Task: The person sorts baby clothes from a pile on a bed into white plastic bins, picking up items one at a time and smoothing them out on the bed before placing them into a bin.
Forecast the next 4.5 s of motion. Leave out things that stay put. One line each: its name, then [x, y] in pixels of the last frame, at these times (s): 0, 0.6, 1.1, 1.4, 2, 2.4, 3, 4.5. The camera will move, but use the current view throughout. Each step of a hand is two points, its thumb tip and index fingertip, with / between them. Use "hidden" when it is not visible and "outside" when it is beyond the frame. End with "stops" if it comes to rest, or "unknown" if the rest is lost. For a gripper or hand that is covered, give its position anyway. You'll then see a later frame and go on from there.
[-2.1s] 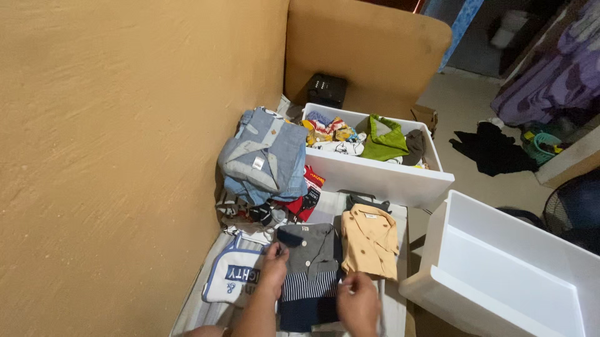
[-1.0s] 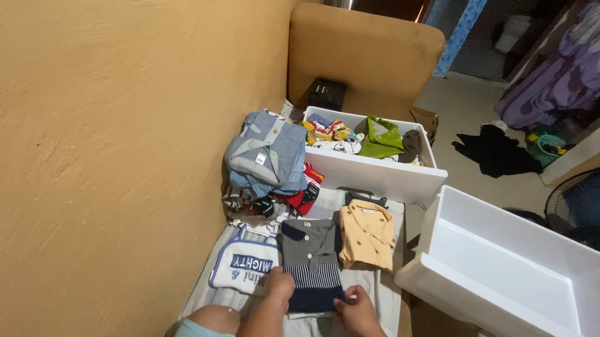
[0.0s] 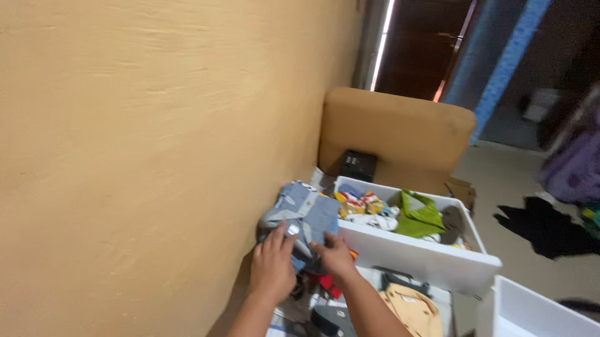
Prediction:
grey-blue collared shirt: [302, 218] [329, 253] outside outside outside outside outside outside
light blue denim shirt: [300, 262] [300, 262] [300, 262] [300, 262] [300, 262] [300, 262] [300, 262] outside
left hand: [288, 263]/[292, 236] [297, 278]/[315, 284] [317, 333]/[354, 336] outside outside outside outside/[347, 316] outside
right hand: [316, 246]/[322, 237] [351, 241]/[340, 229] outside outside outside/[383, 336] outside outside/[353, 320] [425, 304]/[419, 291]

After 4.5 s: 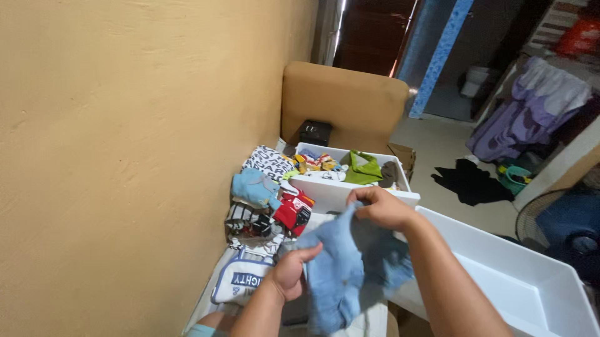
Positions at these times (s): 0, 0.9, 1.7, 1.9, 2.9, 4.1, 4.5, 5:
light blue denim shirt: [345, 265] [342, 280] [317, 276] [328, 247] [306, 301] [322, 281] [313, 287] [310, 268]
left hand: [318, 245]/[334, 245] [324, 246]/[317, 216] [288, 228]/[296, 221] [292, 223]/[293, 211] [280, 286]/[275, 286] [307, 275]/[302, 269] [296, 266]/[290, 274] [292, 259]/[285, 259]
right hand: [356, 218]/[352, 210] [353, 260]/[345, 252] [392, 232]/[359, 231] [391, 227]/[379, 225] [356, 298]/[358, 291] [354, 270]/[343, 275] [329, 268]/[335, 273] [329, 263]/[335, 265]

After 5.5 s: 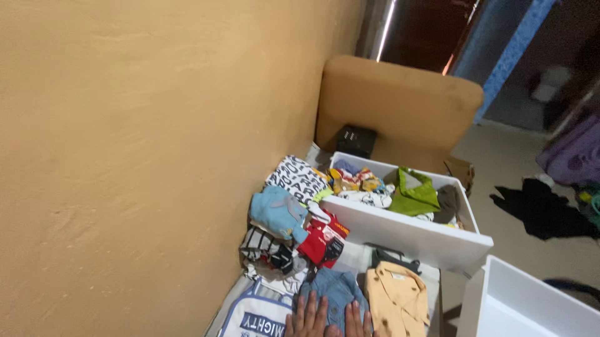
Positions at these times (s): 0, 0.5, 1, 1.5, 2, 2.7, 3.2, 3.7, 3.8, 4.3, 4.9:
light blue denim shirt: [333, 301] [324, 304] outside outside [501, 316] [516, 318] [530, 325] [537, 327] stops
peach patterned button shirt: [397, 300] [397, 300] [397, 300] [397, 300] [397, 300] [397, 300] [397, 300] [410, 279] [400, 286] [399, 321] outside
left hand: [336, 314]/[325, 288] [326, 302]/[329, 306] outside/[368, 332] [517, 307]/[522, 323] [475, 296]/[465, 292] [483, 298]/[469, 287] [494, 317]/[484, 286] [385, 293]/[360, 281] [381, 302]/[360, 302] [367, 328]/[341, 289] [328, 298]/[335, 280]
right hand: [337, 313]/[351, 291] [348, 310]/[357, 293] outside/[396, 330] outside [522, 321]/[507, 326] [528, 310]/[537, 303] [493, 321]/[505, 286] [411, 303]/[415, 281] [395, 306]/[404, 293] [405, 319]/[404, 312] [412, 316]/[403, 302]

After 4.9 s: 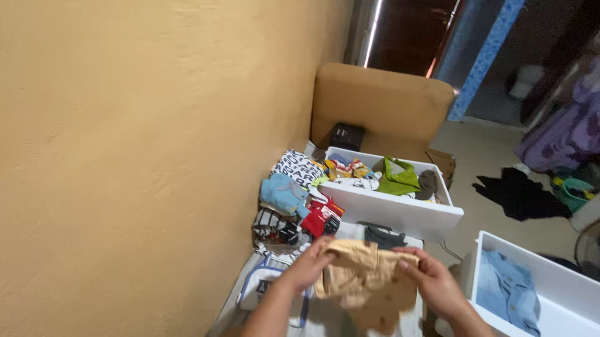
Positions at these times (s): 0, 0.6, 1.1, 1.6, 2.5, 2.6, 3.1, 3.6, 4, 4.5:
peach patterned button shirt: [367, 281] [346, 314] [336, 320] [366, 308] [353, 298] [349, 284] [343, 287] [348, 289] [352, 294] [350, 302]
left hand: [333, 257]/[339, 244] [322, 295]/[329, 306] [315, 322]/[314, 325] [341, 293]/[335, 284] [378, 279]/[365, 279] [383, 277]/[369, 274] [370, 299]/[373, 286] [365, 276]/[360, 261] [374, 287]/[364, 272] [362, 272]/[361, 269]
right hand: [399, 266]/[393, 258] [377, 321]/[378, 320] [360, 320]/[362, 317] [380, 334]/[385, 327] [378, 312]/[381, 312] [369, 302]/[368, 299] [349, 283]/[354, 272] [353, 312]/[356, 283] [363, 317]/[356, 289] [358, 326]/[362, 293]

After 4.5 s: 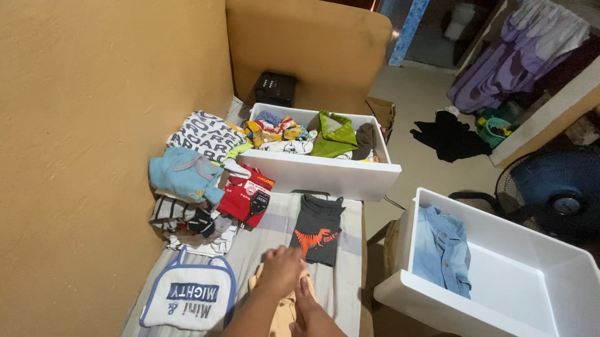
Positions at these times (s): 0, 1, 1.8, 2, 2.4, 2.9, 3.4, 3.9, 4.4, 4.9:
peach patterned button shirt: [283, 301] [373, 272] [443, 239] [451, 237] [450, 246] stops
turquoise long-sleeved onesie: [186, 175] [186, 175] [186, 175] [186, 175] [186, 175] [197, 182] [245, 211] [312, 278] [296, 292] [291, 276]
left hand: [298, 262]/[297, 257] [358, 256]/[360, 244] [438, 253]/[428, 225] [446, 249]/[448, 215] [346, 239]/[350, 221] [185, 204]/[190, 174] [218, 205]/[223, 195] [313, 280]/[316, 225] [273, 239]/[262, 223] [179, 231]/[182, 212]
right hand: [295, 326]/[300, 284] [402, 278]/[394, 251] [454, 267]/[451, 240] [460, 258]/[465, 242] [352, 239]/[352, 228] [227, 215]/[228, 205] [272, 213]/[272, 177] [326, 237]/[326, 226] [365, 239]/[360, 223] [402, 250]/[390, 218]

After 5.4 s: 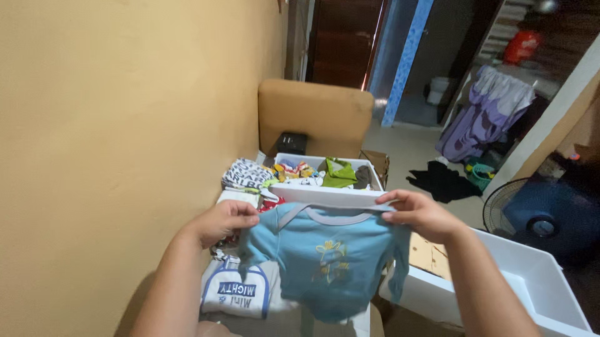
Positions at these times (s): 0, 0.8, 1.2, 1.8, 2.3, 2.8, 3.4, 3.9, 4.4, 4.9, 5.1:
turquoise long-sleeved onesie: [328, 257] [315, 282] [317, 279] [318, 290] [315, 285] [320, 286] [315, 279] [311, 284] [318, 284] stops
left hand: [257, 221]/[260, 221] [289, 313]/[293, 309] [292, 302]/[288, 295] [283, 324]/[288, 320] [340, 280]/[343, 277] [318, 273]/[316, 259] [261, 264]/[259, 260] [288, 258]/[298, 248] [291, 256]/[293, 249] [297, 326]/[300, 310] [285, 327]/[294, 317]
right hand: [384, 216]/[377, 203] [337, 332]/[334, 328] [341, 303]/[345, 292] [360, 300]/[362, 294] [372, 288]/[369, 277] [341, 267]/[340, 251] [290, 274]/[284, 255] [315, 252]/[316, 248] [332, 260]/[335, 251] [347, 328]/[338, 312] [353, 326]/[343, 319]

